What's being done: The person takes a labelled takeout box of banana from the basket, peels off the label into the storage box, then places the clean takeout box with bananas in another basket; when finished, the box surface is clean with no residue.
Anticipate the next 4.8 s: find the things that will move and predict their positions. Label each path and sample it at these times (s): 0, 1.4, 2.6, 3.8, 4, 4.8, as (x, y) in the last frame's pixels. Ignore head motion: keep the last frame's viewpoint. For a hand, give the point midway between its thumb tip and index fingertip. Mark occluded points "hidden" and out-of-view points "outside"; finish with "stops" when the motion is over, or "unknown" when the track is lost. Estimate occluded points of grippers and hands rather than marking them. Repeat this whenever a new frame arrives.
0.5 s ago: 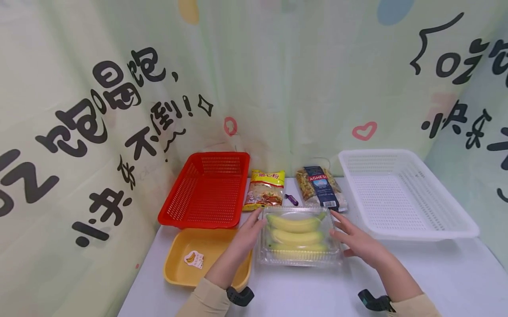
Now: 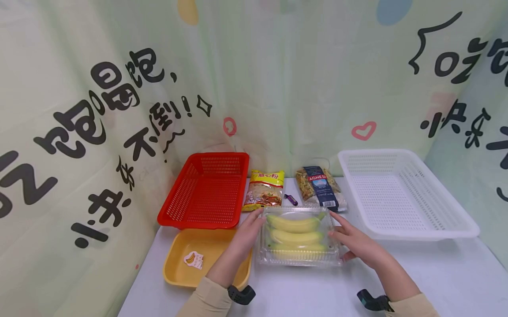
clear plastic takeout box of bananas: (298, 236) (296, 224) (298, 220) (303, 220) (303, 223) (302, 226)
left hand: (270, 210) (266, 190) (271, 196) (273, 205) (275, 202) (281, 202)
right hand: (334, 220) (336, 207) (342, 204) (344, 202) (343, 201) (340, 198)

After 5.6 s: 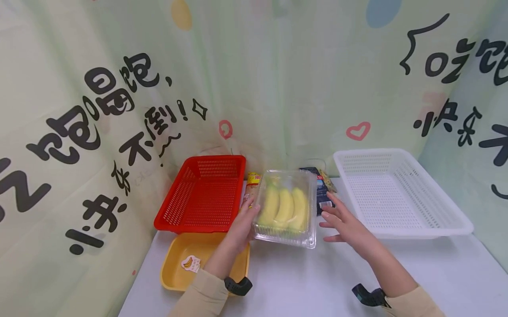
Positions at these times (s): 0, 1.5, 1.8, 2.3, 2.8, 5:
clear plastic takeout box of bananas: (286, 208) (270, 196) (259, 189) (233, 183) (217, 181) (205, 192)
left hand: (264, 199) (250, 192) (239, 186) (219, 181) (207, 181) unknown
right hand: (329, 201) (301, 192) (289, 185) (264, 178) (246, 176) (223, 192)

